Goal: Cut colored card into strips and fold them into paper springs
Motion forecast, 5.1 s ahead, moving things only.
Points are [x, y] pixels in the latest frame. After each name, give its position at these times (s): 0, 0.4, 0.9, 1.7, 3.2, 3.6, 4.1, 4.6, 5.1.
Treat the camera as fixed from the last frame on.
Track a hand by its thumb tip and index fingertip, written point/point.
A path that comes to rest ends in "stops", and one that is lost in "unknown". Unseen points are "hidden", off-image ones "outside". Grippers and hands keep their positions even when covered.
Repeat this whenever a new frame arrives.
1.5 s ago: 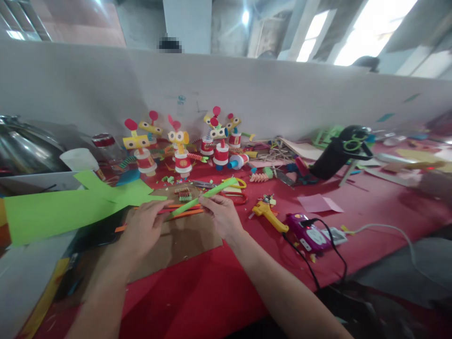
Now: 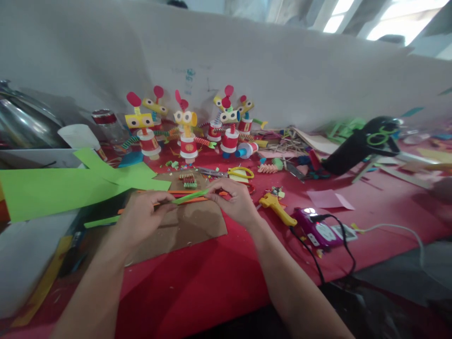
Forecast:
narrow folded green paper strip: [177, 202] [177, 204] [141, 213] [176, 166] [184, 230] [193, 216] [176, 197] [179, 210] [178, 207]
left hand: [177, 203]/[177, 204] [177, 206]/[177, 208] [187, 204]/[194, 205] [103, 175]/[100, 169] [204, 211]/[200, 215] [198, 214]/[196, 219] [132, 204]/[130, 206] [161, 214]/[160, 201] [168, 205]/[173, 202]
right hand: [206, 194]/[208, 195] [207, 191]/[205, 192] [198, 202]/[192, 202] [220, 182]/[218, 188] [201, 194]/[206, 199] [227, 176]/[231, 178] [221, 185]/[223, 182] [219, 199]/[218, 200] [207, 205]/[206, 197]

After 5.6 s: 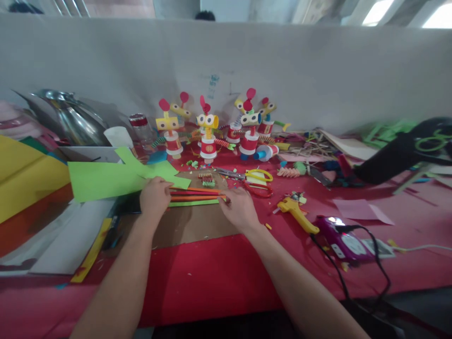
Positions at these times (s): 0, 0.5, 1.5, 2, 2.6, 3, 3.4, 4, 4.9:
wide green paper strip: [145, 170] [147, 171] [185, 250] [186, 236] [185, 231] [186, 228] [183, 228] [190, 227] [188, 230]
left hand: [171, 188]/[175, 184] [183, 181]/[184, 179] [225, 230]/[228, 231] [206, 239]/[215, 231] [205, 229]/[204, 232] [205, 227]/[200, 229] [206, 227]/[196, 229] [185, 229]/[179, 232] [145, 234]/[141, 239]
right hand: [221, 197]/[219, 196] [227, 189]/[224, 191] [236, 225]/[229, 225] [239, 229]/[236, 231] [234, 225]/[236, 228] [233, 224]/[238, 226] [234, 224]/[234, 224] [238, 238]/[225, 229] [240, 237]/[225, 229]

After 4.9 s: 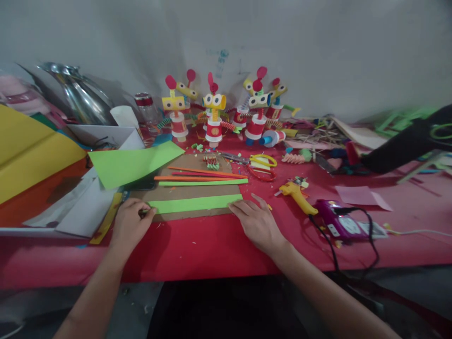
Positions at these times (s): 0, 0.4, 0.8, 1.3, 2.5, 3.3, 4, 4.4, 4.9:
wide green paper strip: [194, 204] [194, 204] [193, 205] [193, 205] [188, 202] stops
left hand: [153, 208]/[150, 213] [149, 212]/[157, 206] [168, 229]/[163, 210] [170, 229]/[149, 210] [222, 203]/[221, 204] [222, 203]/[226, 196] [228, 203]/[229, 206] [225, 205]/[227, 205] [223, 201]/[226, 203]
right hand: [242, 214]/[228, 207] [227, 224]/[223, 206] [221, 221]/[222, 205] [225, 222]/[222, 206] [238, 205]/[241, 203] [240, 200]/[234, 196] [246, 201]/[234, 202] [251, 203]/[235, 203] [238, 215]/[230, 201]

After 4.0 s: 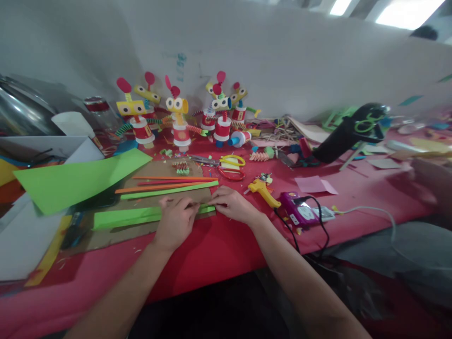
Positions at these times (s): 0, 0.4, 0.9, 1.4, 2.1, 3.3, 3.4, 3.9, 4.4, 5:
wide green paper strip: [155, 215] [151, 215] [153, 214] [152, 214] [154, 214] [169, 213] [170, 214] [160, 216] stops
left hand: [197, 208]/[200, 211] [195, 210]/[198, 210] [193, 207]/[197, 208] [190, 210]/[193, 211] [165, 213]/[174, 212] [155, 219]/[172, 212] [156, 219]/[172, 213] [149, 216]/[160, 213] [126, 223]/[142, 217] [112, 226]/[124, 217]
right hand: [216, 203]/[204, 206] [222, 204]/[206, 207] [208, 220]/[201, 206] [205, 220]/[198, 205] [199, 224]/[193, 207] [200, 224]/[193, 208] [197, 222]/[192, 207] [177, 228]/[172, 211] stops

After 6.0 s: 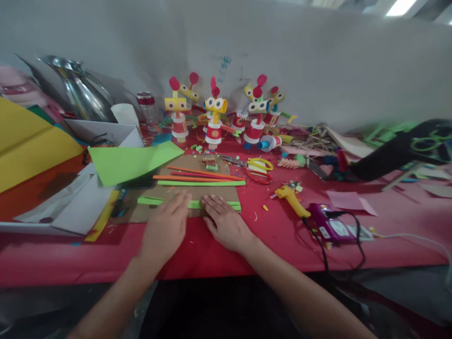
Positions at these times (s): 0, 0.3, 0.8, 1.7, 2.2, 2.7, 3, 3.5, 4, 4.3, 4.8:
wide green paper strip: [192, 204] [199, 205] [190, 205] [172, 203] [166, 208] [171, 207] [178, 196] [179, 197] [180, 193] [180, 183] [178, 183]
left hand: [180, 216]/[185, 197] [200, 219]/[199, 200] [210, 208]/[209, 197] [216, 183]/[214, 191] [215, 192]/[223, 190] [218, 191]/[218, 189] [218, 189]/[218, 191] [216, 187]/[217, 185] [217, 189]/[222, 189] [214, 188]/[215, 187] [212, 186]/[211, 191]
right hand: [205, 218]/[200, 202] [224, 218]/[218, 202] [237, 204]/[235, 203] [221, 189]/[219, 189] [224, 187]/[227, 187] [227, 185]/[231, 180] [227, 185]/[229, 181] [229, 183]/[229, 182] [228, 189]/[220, 190] [230, 187]/[224, 188] [230, 185]/[224, 188]

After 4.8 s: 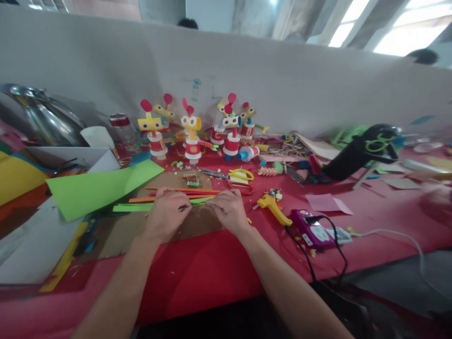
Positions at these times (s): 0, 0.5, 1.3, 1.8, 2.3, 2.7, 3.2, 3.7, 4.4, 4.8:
wide green paper strip: [153, 206] [171, 217] [174, 226] stops
left hand: [190, 205]/[190, 210] [141, 225]/[143, 230] [155, 220]/[161, 218] [157, 224]/[158, 225] [151, 235]/[163, 228] [152, 235]/[169, 228] [162, 233]/[170, 227] [160, 237]/[170, 232] [150, 239]/[166, 230] [134, 241]/[151, 233]
right hand: [209, 202]/[204, 205] [209, 205]/[200, 208] [211, 222]/[202, 224] [212, 221]/[204, 221] [215, 225]/[203, 222] [198, 229]/[198, 227] [189, 228]/[181, 226] [190, 231]/[182, 229] [206, 230]/[192, 229] [211, 230]/[198, 228]

